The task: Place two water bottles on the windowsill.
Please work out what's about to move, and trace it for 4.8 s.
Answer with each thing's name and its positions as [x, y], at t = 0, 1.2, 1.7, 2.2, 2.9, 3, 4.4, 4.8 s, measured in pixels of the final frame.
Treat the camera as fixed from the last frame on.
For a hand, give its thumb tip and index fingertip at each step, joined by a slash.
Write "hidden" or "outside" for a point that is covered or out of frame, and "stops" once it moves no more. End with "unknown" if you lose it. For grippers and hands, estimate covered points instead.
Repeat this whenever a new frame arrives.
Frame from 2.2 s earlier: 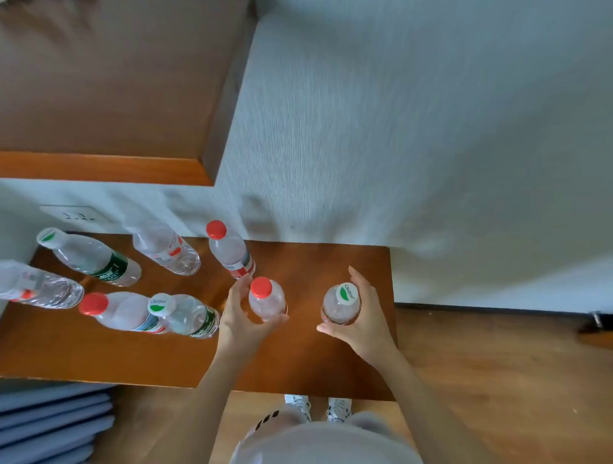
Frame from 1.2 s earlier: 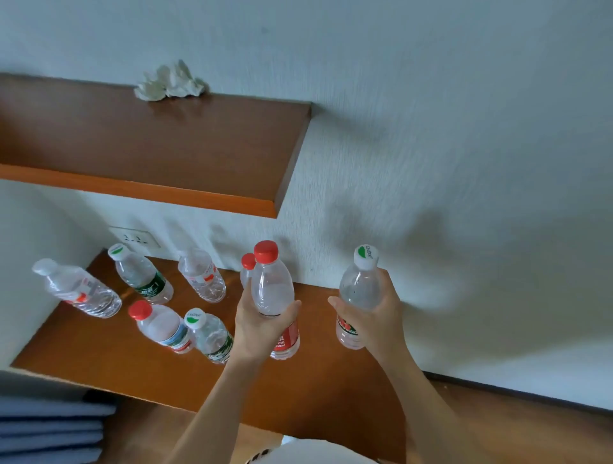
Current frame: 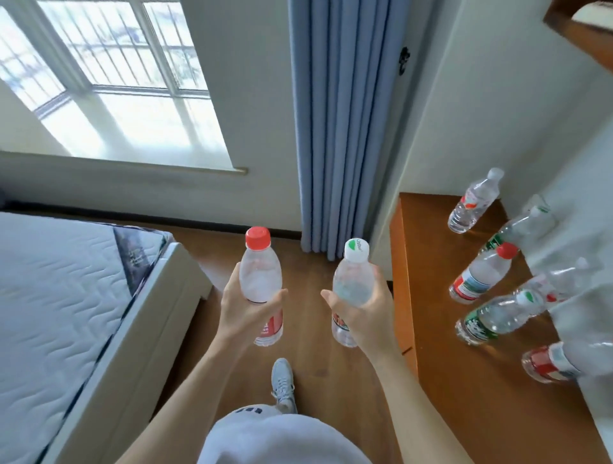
red-capped water bottle: [262, 285] [148, 154] [133, 112] [102, 104] outside outside outside outside
green-label water bottle: [351, 291] [182, 117] [161, 69] [127, 73] [20, 65] [10, 68] outside outside
left hand: [288, 294]/[264, 263] [163, 147]/[150, 146] [149, 113]/[127, 106] [119, 105]/[95, 99] [6, 88]/outside outside outside outside
right hand: [324, 295]/[351, 267] [185, 147]/[197, 131] [159, 93]/[169, 92] [128, 100]/[134, 97] [30, 93]/[33, 86] [21, 97]/[23, 88] outside outside/[2, 57]

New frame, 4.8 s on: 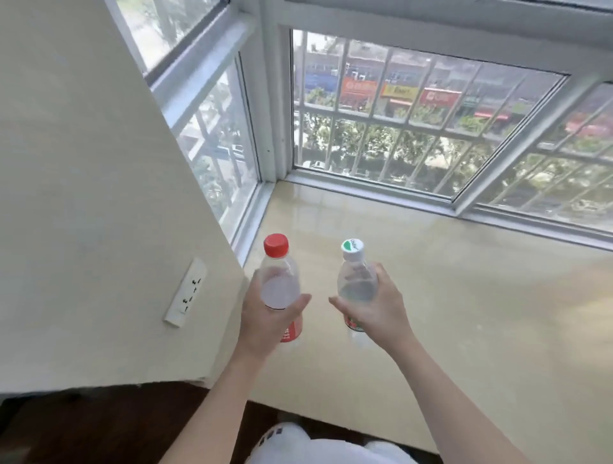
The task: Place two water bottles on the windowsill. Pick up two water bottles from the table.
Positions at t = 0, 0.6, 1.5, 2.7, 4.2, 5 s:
red-capped water bottle: [281, 287] [317, 255] [314, 264] [315, 267] [315, 267] hidden
green-label water bottle: [356, 284] [369, 260] [361, 272] [354, 272] [354, 272] hidden
left hand: [311, 298]/[288, 272] [333, 271]/[318, 254] [322, 282]/[313, 265] [301, 302]/[292, 274] outside/[611, 442] outside
right hand: [331, 301]/[355, 283] [349, 276]/[366, 266] [343, 288]/[358, 275] [380, 319]/[386, 304] outside outside

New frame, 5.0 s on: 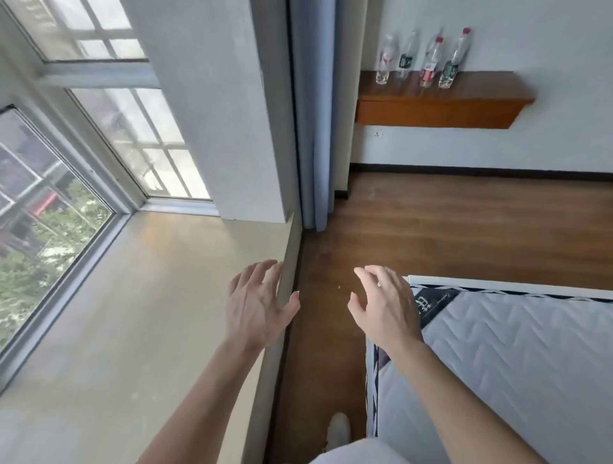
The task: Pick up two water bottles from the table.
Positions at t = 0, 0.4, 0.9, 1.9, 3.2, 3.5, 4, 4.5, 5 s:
red-capped water bottle: [431, 63] [431, 63] [431, 63] [431, 63] [431, 63] [431, 63] [433, 63] [439, 40] [435, 21]
green-label water bottle: [450, 69] [450, 69] [450, 69] [450, 69] [450, 69] [450, 69] [451, 67] [460, 43] [456, 26]
left hand: [293, 295]/[281, 269] [329, 226]/[320, 206] [338, 144]/[332, 135] [411, 75]/[408, 68] [432, 60]/[424, 55] [438, 65]/[424, 60] [446, 63]/[432, 60] [449, 41]/[439, 35] [448, 15]/[430, 18]
right hand: [357, 297]/[362, 277] [378, 237]/[382, 223] [373, 161]/[378, 150] [430, 93]/[437, 85] [462, 68]/[466, 67] [453, 69]/[464, 64] [445, 63]/[449, 63] [453, 38]/[458, 37] [450, 21]/[453, 17]

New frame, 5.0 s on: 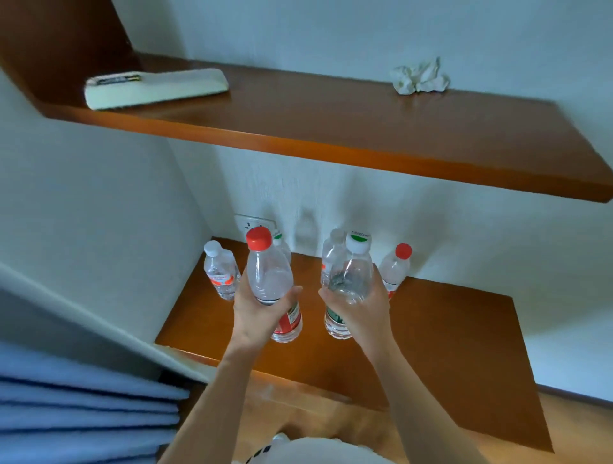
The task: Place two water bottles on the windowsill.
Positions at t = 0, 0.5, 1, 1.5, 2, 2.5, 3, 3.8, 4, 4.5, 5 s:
red-capped water bottle: [273, 284] [118, 404] outside hidden hidden hidden hidden hidden hidden hidden hidden
green-label water bottle: [349, 285] [217, 337] outside hidden hidden hidden hidden hidden hidden hidden hidden
left hand: [305, 289]/[272, 259] [155, 384]/[119, 377] outside unknown
right hand: [319, 291]/[344, 258] [188, 372]/[197, 305] outside unknown

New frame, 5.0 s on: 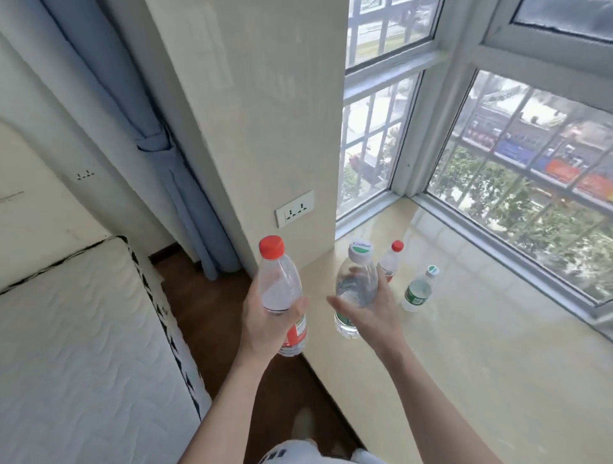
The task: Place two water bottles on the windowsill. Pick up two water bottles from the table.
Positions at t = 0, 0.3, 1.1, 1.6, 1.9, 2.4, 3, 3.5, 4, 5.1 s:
red-capped water bottle: [282, 296] [354, 254] [482, 317] [488, 323] [479, 324] [473, 327] stops
green-label water bottle: [355, 290] [429, 284] [529, 369] [518, 362] [520, 362] [515, 368] [521, 373] [515, 372] stops
left hand: [309, 302]/[281, 268] [371, 286]/[358, 254] [471, 353]/[465, 327] [480, 346]/[475, 322] [470, 349]/[464, 327] [457, 354]/[451, 336] [452, 355]/[452, 334] [425, 364]/[429, 330] [495, 382]/[497, 352] outside
right hand: [326, 300]/[350, 276] [397, 291]/[425, 279] [492, 361]/[518, 371] [491, 354]/[514, 361] [490, 355]/[513, 360] [475, 374]/[494, 374] [478, 378]/[500, 378] [498, 425]/[513, 424] [561, 434]/[582, 424] outside

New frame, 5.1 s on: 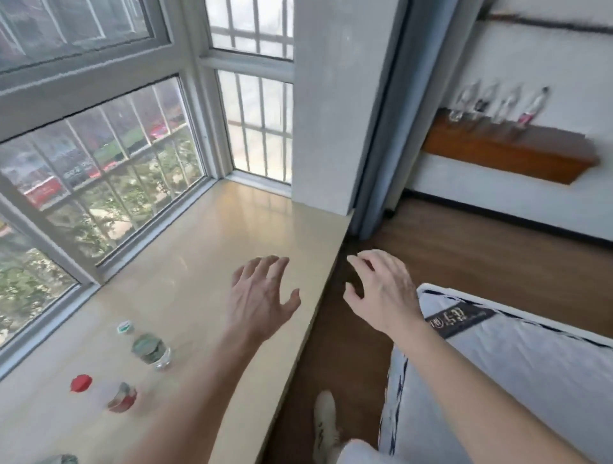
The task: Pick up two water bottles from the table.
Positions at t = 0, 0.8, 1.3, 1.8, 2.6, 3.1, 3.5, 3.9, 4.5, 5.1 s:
left hand: [298, 290]/[283, 261] [404, 210]/[396, 197] [435, 176]/[430, 164] [457, 138]/[454, 132] [503, 115]/[500, 111] [521, 105]/[516, 102] [507, 100]/[502, 94] [482, 108]/[473, 107] [465, 107]/[452, 98] [473, 98]/[460, 95]
right hand: [351, 286]/[356, 266] [439, 227]/[442, 218] [464, 191]/[467, 185] [478, 150]/[485, 147] [514, 129]/[521, 126] [531, 119]/[535, 115] [512, 110]/[516, 106] [496, 107]/[496, 104] [478, 109]/[486, 107] [479, 92]/[481, 95]

